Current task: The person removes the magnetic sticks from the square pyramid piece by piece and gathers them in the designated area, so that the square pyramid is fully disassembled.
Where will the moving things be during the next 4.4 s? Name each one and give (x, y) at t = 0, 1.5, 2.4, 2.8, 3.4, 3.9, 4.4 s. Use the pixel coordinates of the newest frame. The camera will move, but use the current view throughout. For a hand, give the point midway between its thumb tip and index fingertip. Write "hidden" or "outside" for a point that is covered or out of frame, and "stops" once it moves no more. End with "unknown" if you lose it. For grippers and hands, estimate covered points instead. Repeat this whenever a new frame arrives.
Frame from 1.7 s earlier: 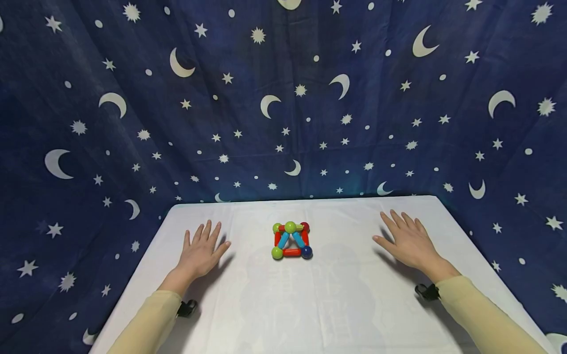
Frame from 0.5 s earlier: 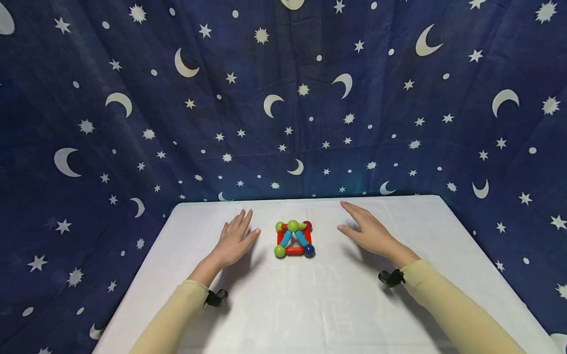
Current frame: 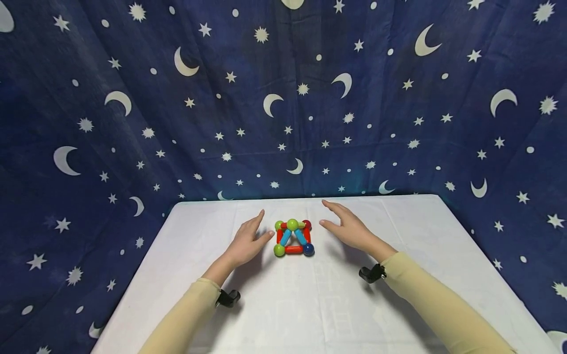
left hand: (270, 222) (292, 233) (291, 233) (291, 232) (286, 230) (285, 239) (281, 237)
right hand: (323, 211) (294, 223) (294, 225) (295, 225) (295, 227) stops

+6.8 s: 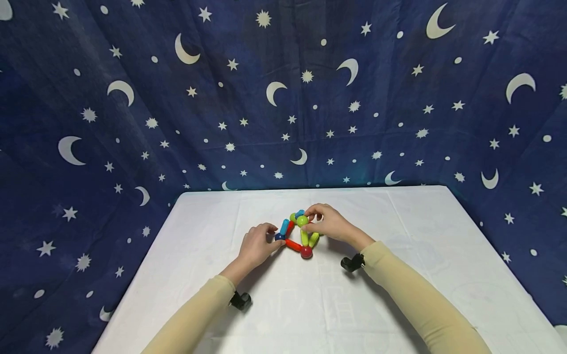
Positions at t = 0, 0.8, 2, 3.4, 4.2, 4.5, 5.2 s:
blue magnetic stick: (284, 227) (287, 217) (297, 209) stops
left hand: (282, 237) (283, 226) (298, 230) (301, 231) (304, 228) (304, 228) (309, 223)

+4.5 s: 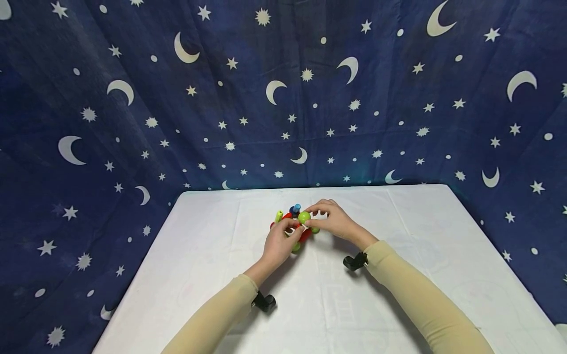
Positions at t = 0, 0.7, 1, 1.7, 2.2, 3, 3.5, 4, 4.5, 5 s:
green magnetic ball: (304, 217) (303, 217) (304, 216) (328, 202) (366, 209) (358, 210) stops
left hand: (304, 227) (309, 222) (308, 223) (309, 220) (307, 218) (284, 229) (269, 230) (267, 229) (268, 228) (283, 237)
right hand: (307, 219) (306, 218) (306, 218) (331, 204) (369, 210) (361, 211) (360, 211) (360, 212) (361, 212) (359, 205)

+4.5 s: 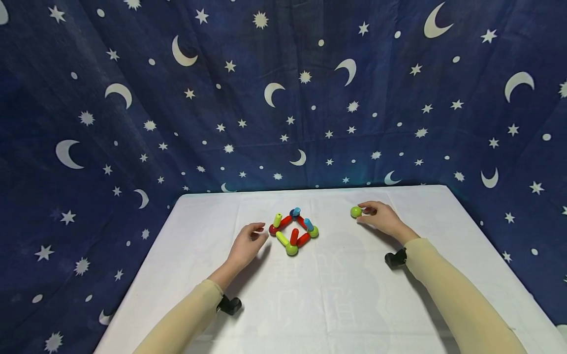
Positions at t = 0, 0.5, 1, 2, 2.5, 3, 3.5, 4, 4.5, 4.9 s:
left hand: (267, 230) (282, 239) (293, 246) (294, 248) stops
right hand: (360, 213) (359, 206) (326, 229) (299, 241) (296, 239) (298, 239) (298, 239) (299, 239) stops

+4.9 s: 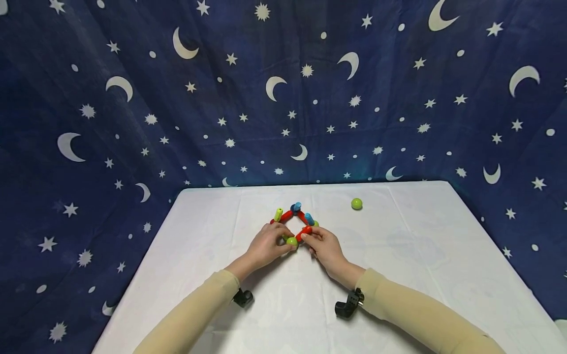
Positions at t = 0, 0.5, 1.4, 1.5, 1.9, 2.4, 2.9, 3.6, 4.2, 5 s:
red magnetic stick: (305, 232) (332, 227) (365, 225) (361, 230) stops
blue magnetic stick: (309, 219) (309, 219) (309, 219) (309, 219) (309, 219) (309, 219) (305, 232) (307, 233) (316, 236) (317, 234)
left hand: (296, 245) (296, 245) (296, 245) (296, 245) (297, 245) (295, 245) (286, 247) (283, 244) (305, 244) (311, 245)
right hand: (304, 234) (333, 223) (366, 222) (363, 226) (364, 229) (361, 215) (310, 231) (306, 237) (316, 239) (319, 236)

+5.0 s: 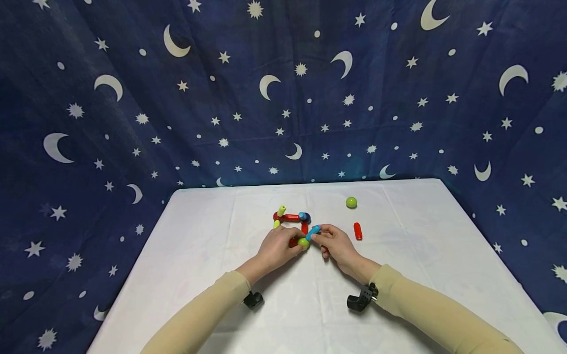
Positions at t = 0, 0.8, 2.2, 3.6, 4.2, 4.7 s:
blue magnetic stick: (313, 233) (357, 217) (367, 231) stops
blue magnetic stick: (303, 215) (303, 215) (303, 215) (303, 229) (314, 223) (312, 224)
left hand: (307, 244) (307, 245) (306, 245) (289, 254) (281, 248) (301, 233)
right hand: (315, 235) (359, 215) (374, 215) (300, 227) (312, 221) (312, 222)

